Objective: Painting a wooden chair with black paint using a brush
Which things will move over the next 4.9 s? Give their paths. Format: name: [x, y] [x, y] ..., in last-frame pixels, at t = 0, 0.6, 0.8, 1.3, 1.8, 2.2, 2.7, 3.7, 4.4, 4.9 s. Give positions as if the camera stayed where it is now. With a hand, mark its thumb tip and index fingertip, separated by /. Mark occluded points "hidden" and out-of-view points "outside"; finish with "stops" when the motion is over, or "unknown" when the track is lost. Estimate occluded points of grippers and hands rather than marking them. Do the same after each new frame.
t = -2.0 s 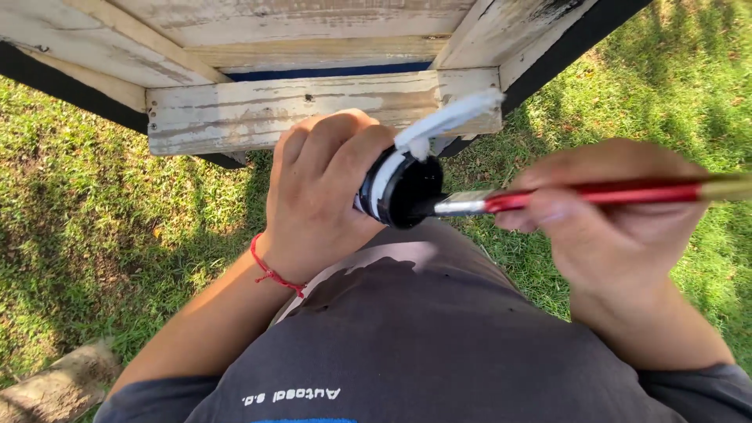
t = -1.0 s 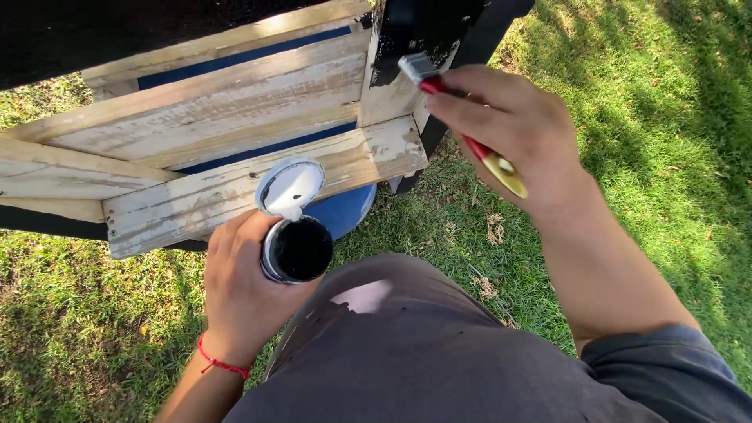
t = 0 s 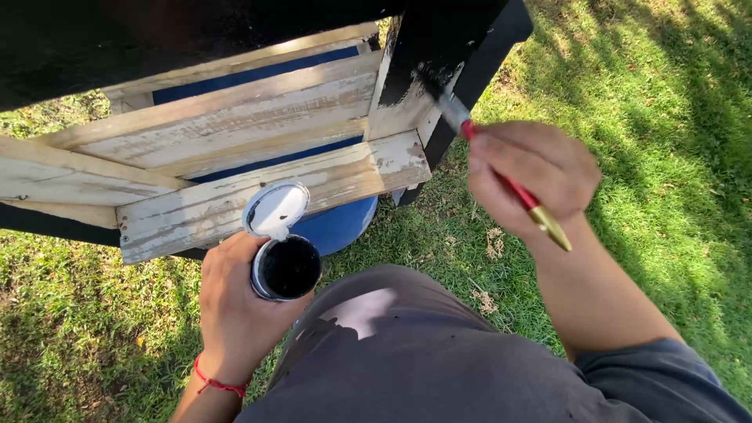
red-handled paintbrush: [489, 154] [431, 167] [467, 136] [433, 165] [443, 141] [434, 175] [434, 218] [430, 153] [461, 128] [426, 172]
black paint jar with white flip lid: [286, 264] [287, 266] [284, 266] [284, 267] [291, 266] [286, 267] [284, 270] [297, 275] [292, 272] [289, 271]
left hand: [307, 279]/[269, 237] [313, 283]/[272, 240] [308, 278]/[267, 240] [312, 282]/[268, 243] [318, 278]/[274, 240] [312, 282]/[272, 242] [316, 284]/[268, 245] [326, 291]/[281, 249] [318, 288]/[274, 244] [319, 283]/[273, 243]
right hand: [467, 143]/[473, 148] [422, 156]/[427, 160] [461, 143]/[464, 151] [434, 165]/[439, 186] [441, 144]/[438, 152] [419, 188]/[412, 167] [445, 229]/[413, 211] [430, 150]/[434, 150] [453, 143]/[446, 127] [424, 168]/[418, 172]

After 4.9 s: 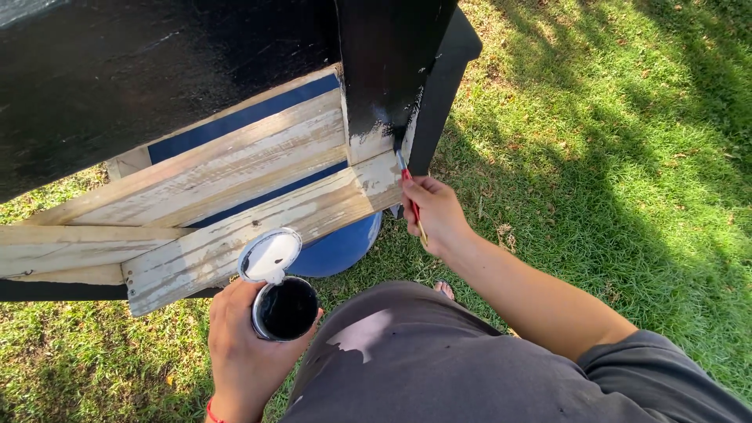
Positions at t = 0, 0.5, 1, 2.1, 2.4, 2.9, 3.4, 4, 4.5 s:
red-handled paintbrush: [410, 188] [451, 149] [409, 196] [412, 164] [421, 194] [391, 226] [569, 301] [388, 303] [403, 262]
black paint jar with white flip lid: [284, 307] [289, 305] [284, 311] [288, 313] [285, 314] [284, 304] [295, 293] [299, 302] [302, 285]
left hand: [316, 314]/[265, 282] [321, 313]/[271, 280] [315, 321]/[268, 289] [319, 323]/[271, 289] [316, 324]/[269, 291] [303, 307]/[257, 281] [292, 275]/[267, 258] [287, 272]/[275, 264] [299, 262]/[282, 252]
right hand: [408, 184]/[402, 189] [445, 153]/[435, 152] [407, 188]/[395, 191] [419, 167]/[390, 161] [420, 190]/[401, 184] [407, 228]/[390, 225] [576, 326]/[566, 338] [345, 316]/[333, 305] [400, 271]/[379, 256]

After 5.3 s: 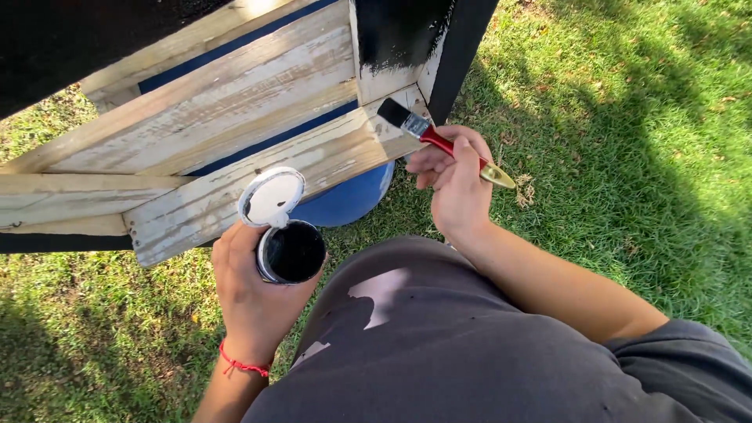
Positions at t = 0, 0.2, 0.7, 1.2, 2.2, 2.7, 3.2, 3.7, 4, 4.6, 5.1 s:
red-handled paintbrush: [444, 142] [426, 128] [427, 135] [422, 112] [413, 122] [395, 140] [423, 127] [408, 139] [417, 131] [449, 119] [435, 141]
black paint jar with white flip lid: [289, 249] [284, 252] [271, 264] [239, 266] [269, 253] [269, 261] [263, 265] [275, 259] [272, 261] [271, 265] [278, 265]
left hand: [314, 253]/[267, 224] [316, 256]/[262, 228] [303, 269]/[247, 238] [274, 275]/[216, 243] [304, 263]/[247, 227] [306, 266]/[246, 239] [301, 272]/[238, 244] [310, 267]/[252, 240] stops
right hand: [463, 140]/[444, 138] [445, 124]/[424, 121] [431, 127]/[430, 131] [427, 106]/[421, 110] [398, 117]/[395, 109] [383, 148]/[381, 132] [410, 134]/[406, 120] [405, 155]/[399, 131] [413, 138]/[402, 127] [440, 122]/[433, 119] [432, 130]/[428, 136]

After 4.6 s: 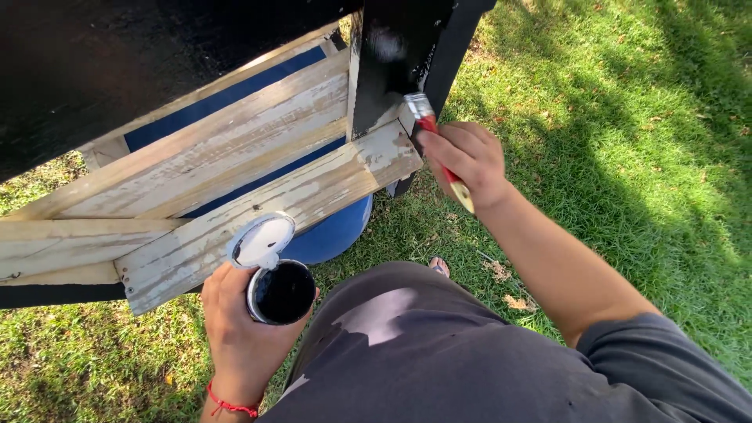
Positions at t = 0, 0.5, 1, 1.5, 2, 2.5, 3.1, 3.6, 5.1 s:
red-handled paintbrush: [436, 141] [424, 162] [426, 145] [427, 116] [425, 357] [278, 422] [452, 231] [500, 174] [422, 171]
black paint jar with white flip lid: [280, 290] [285, 289] [262, 314] [213, 341] [224, 320] [241, 329] [347, 259] [337, 247] [240, 272]
left hand: [312, 294]/[261, 265] [315, 293]/[262, 267] [288, 323]/[242, 284] [231, 360]/[199, 307] [238, 336]/[214, 287] [251, 309]/[238, 282] [362, 258]/[337, 223] [364, 264]/[326, 224] [268, 300]/[238, 243]
right hand: [428, 145]/[423, 141] [420, 152]/[418, 158] [416, 142]/[413, 142] [418, 116]/[417, 117] [398, 329]/[408, 315] [240, 398]/[250, 366] [469, 211]/[454, 220] [509, 162]/[501, 169] [423, 176]/[420, 164]

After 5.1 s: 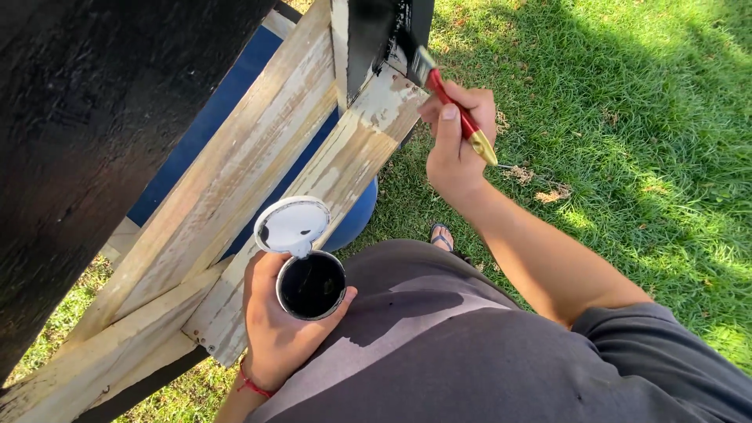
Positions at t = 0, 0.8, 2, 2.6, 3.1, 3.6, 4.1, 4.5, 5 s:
red-handled paintbrush: [445, 99] [442, 65] [412, 82] [405, 93] [432, 75] [428, 107] [432, 104] [444, 66] [435, 80]
black paint jar with white flip lid: [310, 282] [314, 288] [314, 302] [312, 302] [308, 302] [303, 301] [305, 300] stops
left hand: [348, 295]/[294, 256] [352, 302]/[304, 262] [345, 315]/[303, 267] [337, 322]/[293, 269] [332, 320]/[290, 269] [332, 319]/[287, 266] [334, 319]/[287, 267] stops
right hand: [448, 104]/[441, 93] [455, 57]/[437, 53] [410, 86]/[399, 82] [399, 101]/[389, 89] [424, 77]/[414, 71] [419, 104]/[414, 106] [426, 96]/[418, 100] [433, 63]/[426, 67] [427, 79]/[424, 87]

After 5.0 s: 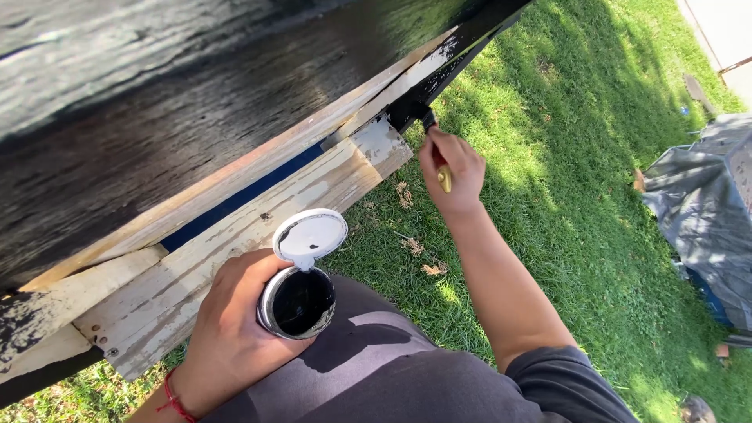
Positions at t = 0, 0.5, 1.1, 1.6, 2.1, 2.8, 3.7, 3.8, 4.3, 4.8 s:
red-handled paintbrush: [435, 146] [428, 154] [407, 184] [438, 150] [417, 165] [426, 149] [443, 136] [425, 144] [461, 121] [419, 158]
left hand: [316, 323]/[292, 260] [322, 321]/[300, 259] [325, 322]/[300, 260] [326, 328]/[298, 264] [325, 323]/[298, 262] [328, 324]/[303, 266] [331, 326]/[302, 264] [333, 329]/[304, 264] [336, 332]/[308, 269] [332, 331]/[305, 272]
right hand: [429, 142]/[424, 147] [421, 158]/[413, 149] [404, 189]/[407, 181] [431, 142]/[433, 149] [410, 164]/[416, 162] [416, 147]/[419, 156] [437, 138]/[433, 154] [428, 150]/[418, 161] [453, 115]/[447, 130] [414, 155]/[418, 163]

